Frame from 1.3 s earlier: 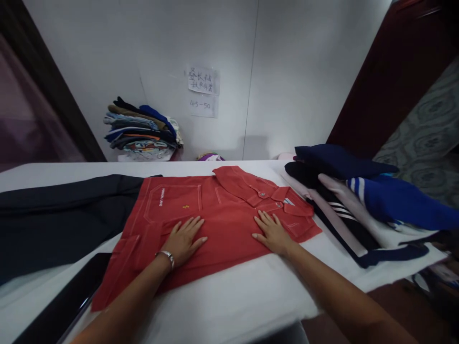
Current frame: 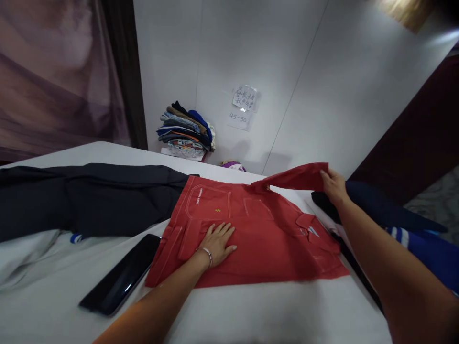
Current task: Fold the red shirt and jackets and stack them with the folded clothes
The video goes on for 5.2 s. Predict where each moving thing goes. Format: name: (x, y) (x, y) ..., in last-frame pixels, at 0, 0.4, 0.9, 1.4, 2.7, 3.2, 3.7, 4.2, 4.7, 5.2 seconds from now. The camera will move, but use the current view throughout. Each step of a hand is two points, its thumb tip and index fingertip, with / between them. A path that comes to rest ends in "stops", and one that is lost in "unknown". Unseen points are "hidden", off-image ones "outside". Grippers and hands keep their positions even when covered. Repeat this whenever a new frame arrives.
red collared shirt: (247, 232) (250, 237) (249, 236) (249, 242) (253, 241) (241, 240) (238, 238) (238, 237) (254, 243) (258, 243)
left hand: (235, 246)/(235, 229) (232, 233)/(231, 219) (212, 186)/(217, 185) (206, 218)/(208, 219) (278, 268)/(282, 263) unknown
right hand: (320, 171)/(315, 171) (370, 183)/(363, 182) (405, 203)/(397, 200) (410, 252)/(398, 241) (308, 232)/(299, 218) (306, 222)/(302, 224) (306, 223)/(301, 218) (307, 216)/(306, 218) (296, 215)/(295, 217) (297, 219)/(296, 222)

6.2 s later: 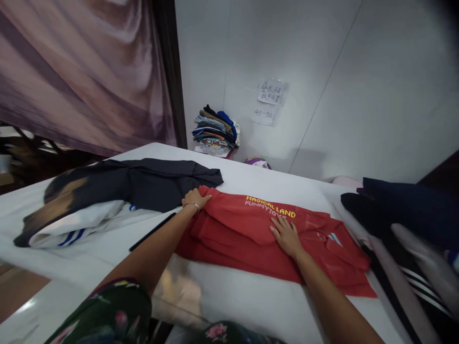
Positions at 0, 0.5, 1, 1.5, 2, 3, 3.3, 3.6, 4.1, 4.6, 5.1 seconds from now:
red collared shirt: (265, 235) (258, 230) (255, 234) (250, 229) (244, 230) (250, 234) stops
left hand: (213, 195)/(201, 193) (203, 191)/(201, 188) (221, 191)/(221, 186) (229, 191)/(225, 190) (224, 196)/(220, 196) unknown
right hand: (271, 229)/(270, 219) (267, 228)/(267, 218) (262, 233)/(264, 220) (264, 234)/(265, 219) (265, 231)/(266, 220) (288, 212)/(294, 206) (283, 220)/(287, 213) (274, 236)/(279, 223) (324, 266)/(327, 255) (298, 243)/(300, 229) (261, 225)/(265, 215)

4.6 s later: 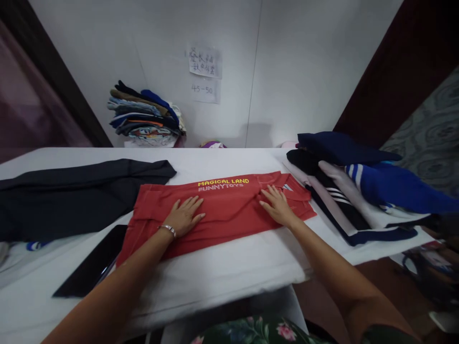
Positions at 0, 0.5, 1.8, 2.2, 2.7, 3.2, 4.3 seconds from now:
left hand: (203, 214)/(202, 200) (202, 214)/(201, 201) (190, 209)/(184, 200) (190, 210)/(184, 200) (193, 211)/(186, 201) (193, 212)/(186, 203) (155, 208)/(140, 196)
right hand: (261, 202)/(261, 191) (227, 201)/(229, 191) (247, 185)/(252, 181) (258, 180)/(265, 178) (265, 180)/(270, 176) (228, 207)/(227, 197) (228, 207)/(228, 197)

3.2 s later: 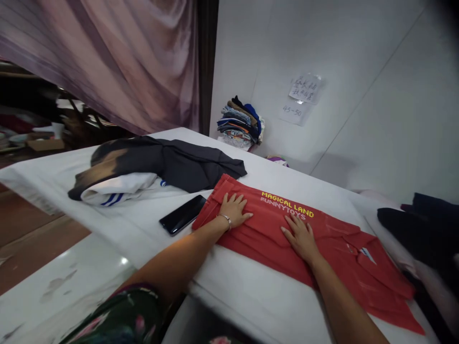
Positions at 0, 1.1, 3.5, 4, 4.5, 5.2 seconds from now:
red collared shirt: (280, 232) (280, 232) (272, 226) (275, 225) (292, 234) (292, 234)
left hand: (253, 213)/(248, 201) (228, 194)/(222, 179) (242, 202)/(238, 192) (244, 206)/(241, 195) stops
right hand: (283, 228)/(284, 217) (284, 228)/(285, 218) (395, 281)/(410, 283) (400, 284)/(413, 283) (350, 251)/(361, 240) unknown

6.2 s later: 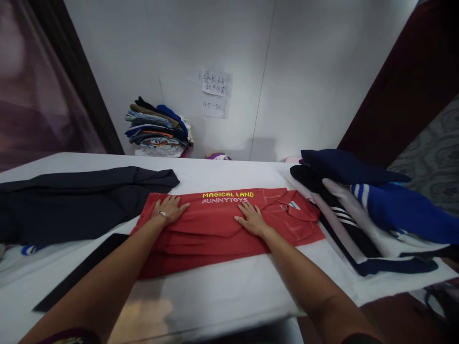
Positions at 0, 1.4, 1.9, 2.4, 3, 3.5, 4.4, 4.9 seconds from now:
red collared shirt: (222, 226) (222, 226) (222, 227) (219, 225) (224, 217) (256, 215) (276, 214) (275, 217)
left hand: (189, 202)/(182, 196) (160, 211)/(150, 218) (164, 215)/(159, 211) (163, 211)/(155, 201) (201, 176)/(194, 156) (259, 171)/(245, 166) (255, 216)/(251, 201) (260, 218)/(256, 205)
right hand: (234, 217)/(237, 205) (229, 223)/(229, 211) (229, 223)/(229, 212) (209, 229)/(212, 214) (214, 194)/(214, 181) (259, 186)/(248, 186) (298, 202)/(296, 197) (300, 205)/(300, 201)

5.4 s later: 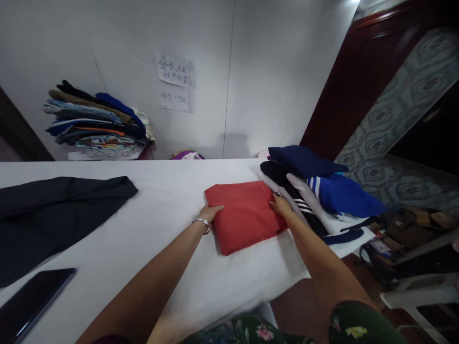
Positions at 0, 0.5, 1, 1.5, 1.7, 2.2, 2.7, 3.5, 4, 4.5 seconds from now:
red collared shirt: (245, 214) (220, 232) (226, 230) (221, 232) (221, 232) (222, 232) (219, 230) (213, 220) (193, 232) (253, 158)
left hand: (225, 204)/(222, 205) (189, 222)/(179, 215) (209, 229)/(199, 215) (211, 208)/(200, 202) (211, 208)/(200, 202) (201, 204)/(194, 200) (191, 219)/(192, 220) unknown
right hand: (271, 201)/(272, 195) (256, 218)/(256, 208) (262, 217)/(260, 211) (229, 229)/(233, 214) (229, 228)/(232, 213) (247, 218)/(251, 207) (268, 234)/(272, 221) (270, 238)/(245, 236) (244, 235)/(240, 228) (342, 157)/(339, 149)

